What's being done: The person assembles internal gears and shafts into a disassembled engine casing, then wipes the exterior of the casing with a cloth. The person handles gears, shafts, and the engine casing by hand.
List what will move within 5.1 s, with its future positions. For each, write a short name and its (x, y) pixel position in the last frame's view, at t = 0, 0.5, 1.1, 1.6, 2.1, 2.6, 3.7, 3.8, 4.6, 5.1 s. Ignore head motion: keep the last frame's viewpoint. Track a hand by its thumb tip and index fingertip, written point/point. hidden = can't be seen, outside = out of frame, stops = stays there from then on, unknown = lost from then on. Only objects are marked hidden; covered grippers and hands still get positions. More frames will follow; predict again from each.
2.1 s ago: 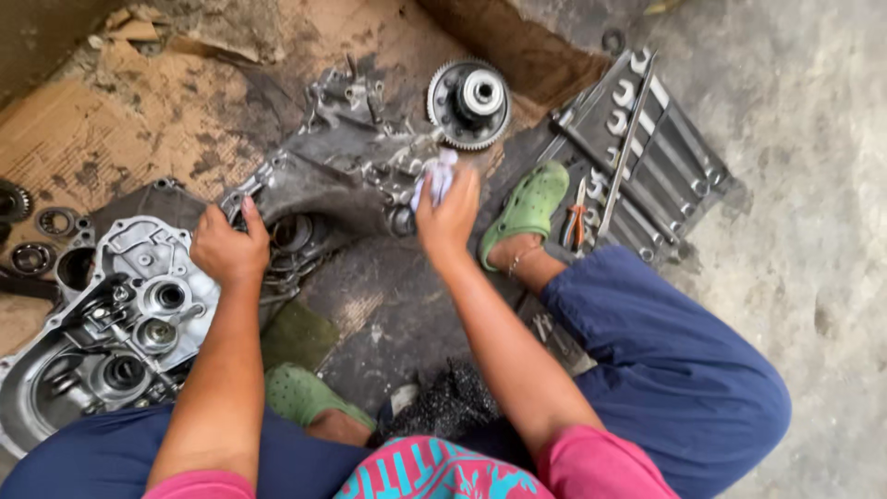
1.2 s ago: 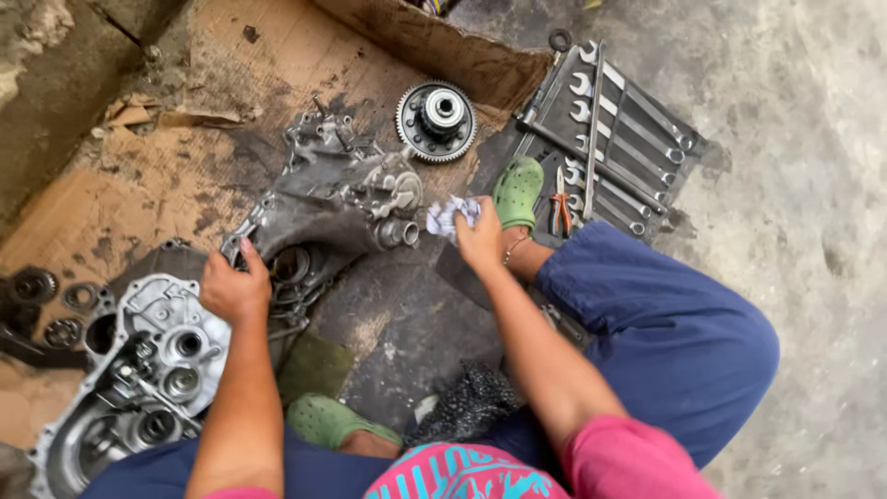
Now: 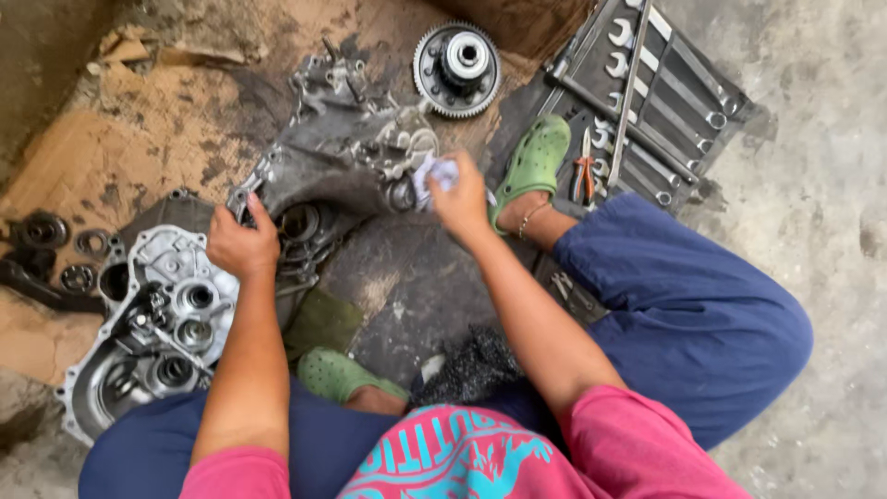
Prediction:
grey metal engine casing half: (327, 164) (326, 162) (330, 159) (337, 162) (327, 161) (323, 157) (313, 171) (311, 175) (311, 172) (317, 153)
white wiping cloth: (434, 177) (395, 152) (377, 144) (392, 151) (399, 139) (361, 152) (321, 128) (312, 128) (310, 165) (290, 188)
left hand: (254, 191)/(233, 210) (258, 195)/(241, 215) (266, 191)/(250, 213) (266, 190)/(252, 213) (265, 188)/(249, 210) (266, 184)/(250, 207) (268, 189)/(252, 206) (267, 190)/(254, 206) (242, 198)/(236, 203) (244, 198)/(241, 204)
right hand: (428, 180)/(441, 166) (403, 167)/(414, 152) (398, 171)/(394, 148) (403, 173)/(393, 148) (395, 144)/(396, 128) (374, 159)/(371, 150) (338, 138)/(327, 105) (325, 136)/(318, 105) (314, 165)/(299, 160) (300, 188)/(282, 173)

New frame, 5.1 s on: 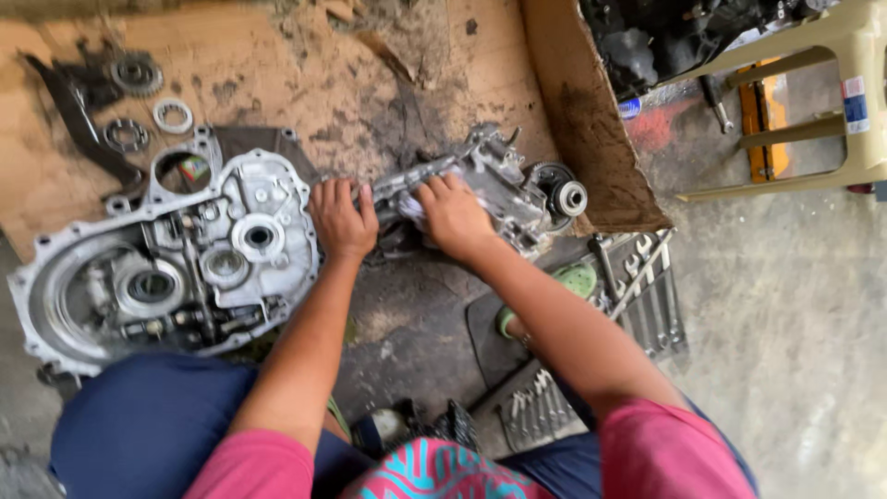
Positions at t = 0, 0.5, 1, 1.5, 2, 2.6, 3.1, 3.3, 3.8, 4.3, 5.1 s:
white wiping cloth: (413, 207) (394, 204) (409, 192) (389, 212) (438, 229) (433, 243) (407, 237) (425, 235) (412, 228) (426, 230) (392, 202)
right hand: (420, 213)/(415, 192) (408, 210)/(405, 191) (415, 207)/(417, 188) (409, 213)/(404, 195) (459, 237)/(447, 217) (444, 234)/(434, 223) (416, 233)/(406, 225) (437, 229)/(426, 220) (429, 225)/(422, 215) (446, 235)/(437, 215) (407, 212)/(409, 181)

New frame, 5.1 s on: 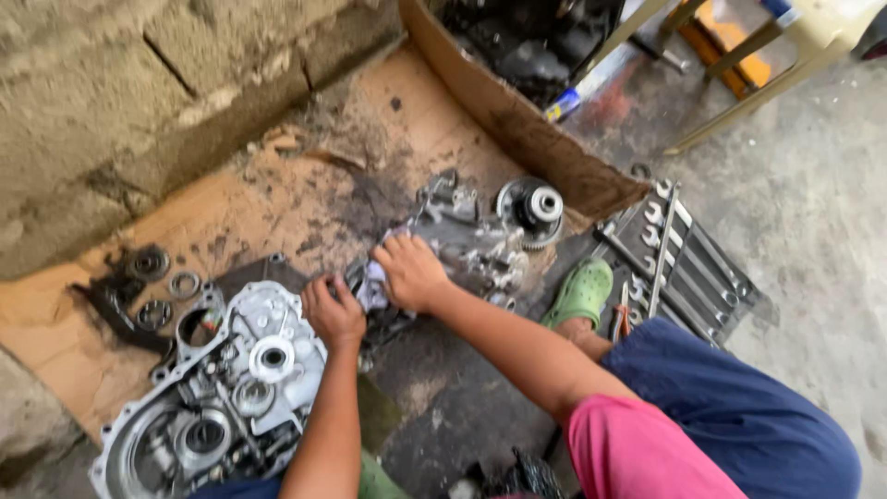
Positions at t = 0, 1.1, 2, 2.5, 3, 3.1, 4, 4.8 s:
grey metal engine casing half: (437, 249) (431, 254) (426, 260) (424, 260) (434, 259) (426, 256) (419, 277) (415, 273)
white wiping cloth: (371, 284) (423, 297) (447, 290) (458, 290) (384, 290) (425, 287) (436, 246) (390, 228)
right hand: (388, 287)/(379, 260) (430, 302)/(414, 289) (456, 310)/(439, 297) (468, 311)/(450, 298) (403, 284)/(394, 266) (437, 290)/(430, 266) (440, 254)/(435, 240) (388, 232)/(389, 221)

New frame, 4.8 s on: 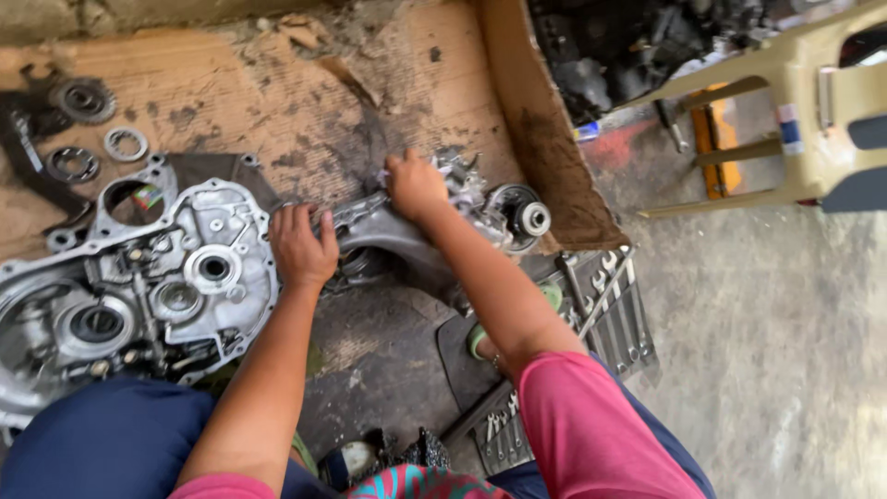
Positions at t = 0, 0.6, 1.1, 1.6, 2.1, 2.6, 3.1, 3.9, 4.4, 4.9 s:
white wiping cloth: (389, 176) (452, 203) (481, 238) (484, 233) (473, 235) (449, 218) (431, 206) (447, 229) (455, 219) (430, 214)
right hand: (387, 179)/(392, 167) (462, 202)/(467, 183) (502, 243)/(493, 230) (485, 234)/(485, 224) (473, 239)/(469, 227) (454, 224)/(449, 213) (440, 212)/(426, 204) (442, 234)/(439, 223) (457, 215)/(460, 203) (429, 219)/(431, 204)

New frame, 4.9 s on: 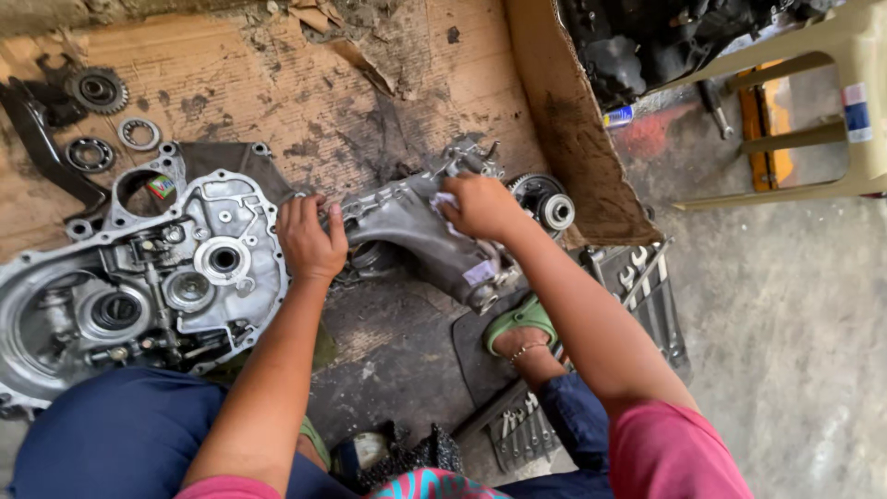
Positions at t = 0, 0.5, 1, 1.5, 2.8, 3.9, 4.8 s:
grey metal engine casing half: (413, 225) (418, 212) (426, 216) (430, 217) stops
white wiping cloth: (445, 204) (445, 233) (458, 268) (450, 278) (396, 265) (399, 283) (378, 278)
right hand: (443, 209)/(446, 193) (426, 269)/(418, 258) (449, 298)/(442, 285) (454, 310)/(443, 294) (427, 273)/(431, 281) (433, 274)/(452, 276) (398, 266)/(409, 268)

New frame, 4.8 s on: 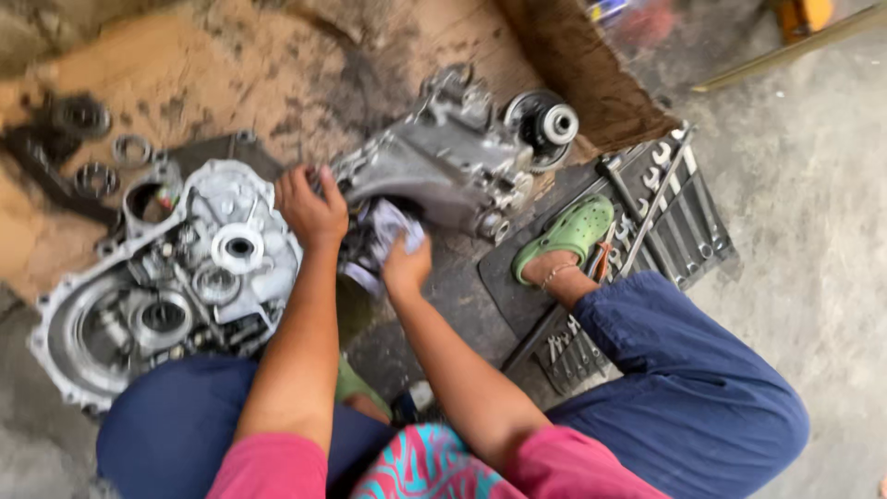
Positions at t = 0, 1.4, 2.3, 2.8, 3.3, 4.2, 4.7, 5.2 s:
white wiping cloth: (387, 236) (409, 239) (404, 219) (398, 250) (395, 230) (383, 213) (417, 238) (422, 253)
right hand: (402, 219)/(415, 220) (427, 208)/(422, 200) (407, 229)/(413, 203) (418, 234)/(411, 233) (417, 209)/(407, 212) (411, 188)/(404, 181) (444, 214)/(457, 215) (471, 225)/(443, 215)

